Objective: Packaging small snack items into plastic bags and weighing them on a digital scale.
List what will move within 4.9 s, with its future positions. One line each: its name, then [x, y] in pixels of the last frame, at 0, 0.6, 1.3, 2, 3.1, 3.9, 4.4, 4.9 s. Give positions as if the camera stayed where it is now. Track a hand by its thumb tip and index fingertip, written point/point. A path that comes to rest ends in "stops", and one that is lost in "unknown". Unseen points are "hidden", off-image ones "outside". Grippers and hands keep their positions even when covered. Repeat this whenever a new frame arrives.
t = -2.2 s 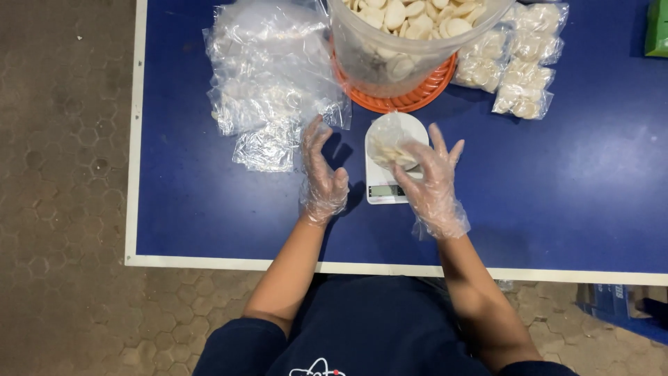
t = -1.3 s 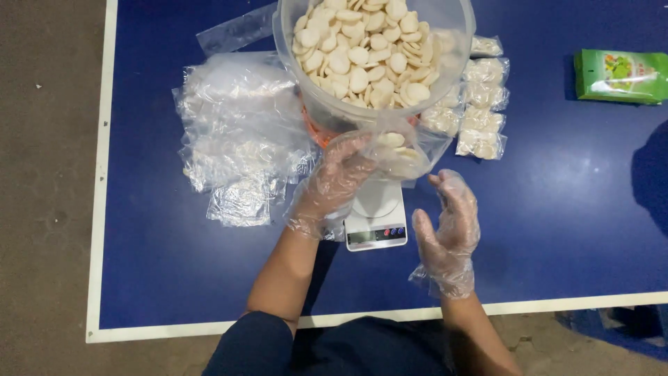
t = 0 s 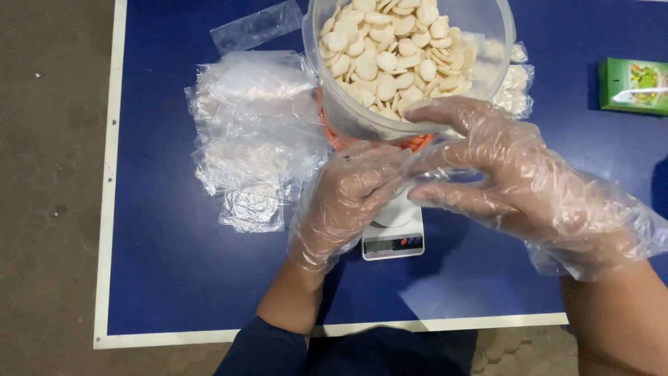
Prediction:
clear plastic bag filled with crackers: [401, 184] [409, 175] [395, 186] [388, 190] [385, 183] [396, 190] [396, 197] [397, 181]
left hand: [408, 178]/[420, 156] [391, 173]/[398, 154] [403, 163]/[404, 151] [383, 154]/[386, 148] [382, 157]/[382, 147] [387, 155]/[383, 144] [397, 169]/[397, 162] [416, 182]/[407, 168]
right hand: [422, 196]/[406, 167] [470, 173]/[486, 91] [399, 176]/[403, 167] [387, 188]/[390, 156] [408, 172]/[402, 149] [378, 219]/[381, 161] [387, 191]/[393, 151] [412, 160]/[419, 140]

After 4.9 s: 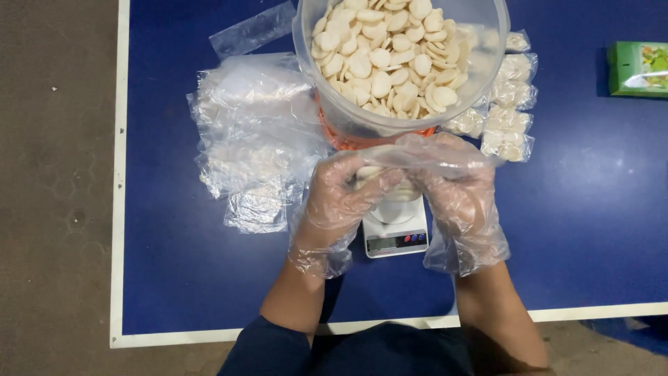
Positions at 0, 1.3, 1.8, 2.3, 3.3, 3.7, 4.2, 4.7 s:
clear plastic bag filled with crackers: [395, 178] [407, 199] [407, 179] [407, 179] [407, 175] [400, 186] [395, 174] [402, 194]
left hand: [407, 178]/[398, 164] [394, 183]/[396, 176] [371, 163]/[380, 170] [366, 167]/[380, 173] [378, 199]/[376, 172] [404, 207]/[396, 173] [396, 182]/[382, 157] [405, 216]/[404, 186]
right hand: [406, 156]/[414, 136] [442, 192]/[421, 172] outside/[374, 361] [492, 287]/[486, 227] [434, 192]/[432, 166] [433, 185]/[415, 167] [404, 188]/[402, 160] [410, 182]/[408, 171]

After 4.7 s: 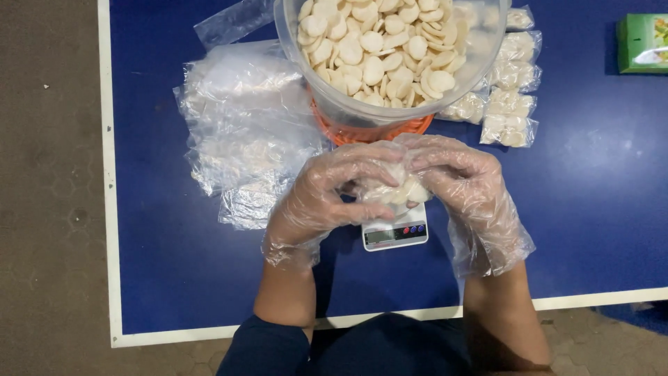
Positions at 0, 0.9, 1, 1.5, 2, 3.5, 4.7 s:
clear plastic bag filled with crackers: [399, 189] [414, 176] [409, 174] [402, 185] [407, 201] [458, 133] [458, 133]
left hand: [401, 214]/[400, 182] [435, 202]/[424, 170] [430, 194]/[419, 172] [417, 209]/[418, 186] [409, 215]/[409, 198] [269, 150]/[243, 138] [256, 165]/[223, 155]
right hand: [407, 176]/[405, 164] [402, 203]/[416, 176] [399, 201]/[411, 185] [411, 193]/[424, 171] [422, 212]/[434, 182] [459, 169]/[459, 166] [441, 172]/[439, 174]

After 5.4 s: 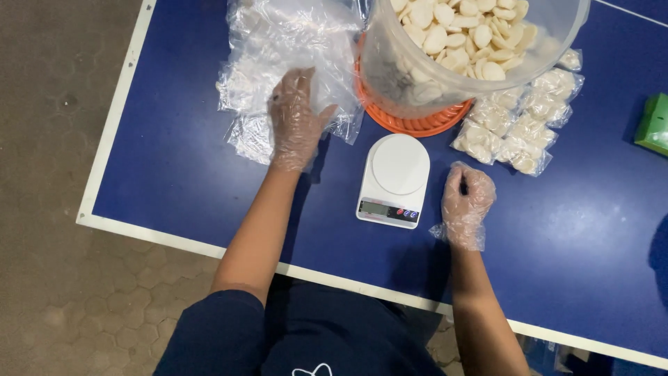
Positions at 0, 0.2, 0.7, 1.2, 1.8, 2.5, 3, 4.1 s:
clear plastic bag: hidden [316, 109] [310, 94] [288, 108] [320, 109] [309, 109] [411, 98] [445, 121]
left hand: [334, 102]/[311, 68] [313, 83]/[313, 82] [275, 63]/[286, 54] [250, 58]/[271, 60] [294, 32]/[319, 33] [270, 47]/[291, 52] [345, 31]/[375, 41] [441, 125]/[430, 118]
right hand: [460, 168]/[454, 168] [460, 168]/[453, 167] [460, 167]/[454, 167] [452, 165]/[452, 169] [478, 166]/[476, 162] [363, 132]/[368, 110] [449, 111]/[451, 111] [455, 126]/[493, 107]

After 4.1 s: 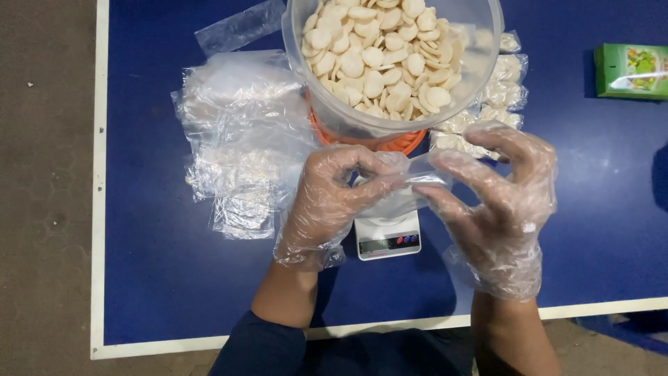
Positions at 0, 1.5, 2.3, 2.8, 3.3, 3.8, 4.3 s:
clear plastic bag: [407, 180] [401, 253] [377, 178] [319, 153] [322, 154] [328, 156] [328, 156]
left hand: [405, 184]/[392, 179] [431, 248]/[445, 212] [387, 198]/[385, 156] [326, 144]/[340, 151] [345, 156]/[323, 126] [346, 159]/[326, 129] [338, 148]/[327, 142]
right hand: [418, 181]/[447, 159] [437, 268]/[397, 242] [502, 197]/[499, 172] [415, 82]/[402, 51] [387, 93]/[373, 81] [385, 65]/[383, 21] unknown

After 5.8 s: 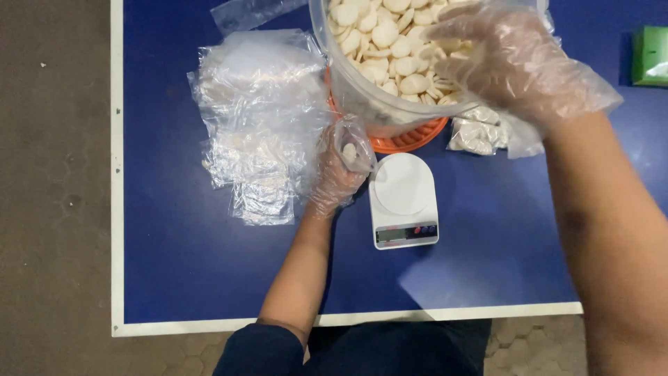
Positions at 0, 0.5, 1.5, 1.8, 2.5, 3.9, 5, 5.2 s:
clear plastic bag: [353, 147] [353, 148] [352, 150] [352, 149] [350, 151] [351, 151] [335, 148] [337, 148]
round white cracker: hidden hidden hidden hidden [388, 62] [434, 27] [335, 152] [336, 152]
left hand: [369, 155]/[347, 121] [366, 145]/[353, 127] [371, 149]/[354, 123] [366, 149]/[351, 124] [362, 146]/[352, 123] [363, 142]/[351, 132] [357, 140]/[332, 132] [359, 141]/[327, 131]
right hand: [439, 63]/[430, 28] [428, 62]/[423, 54] [370, 159]/[372, 149] [427, 67]/[426, 53] [388, 65]/[387, 61] [435, 40]/[430, 26] [361, 184]/[364, 185] [360, 186]/[364, 184]

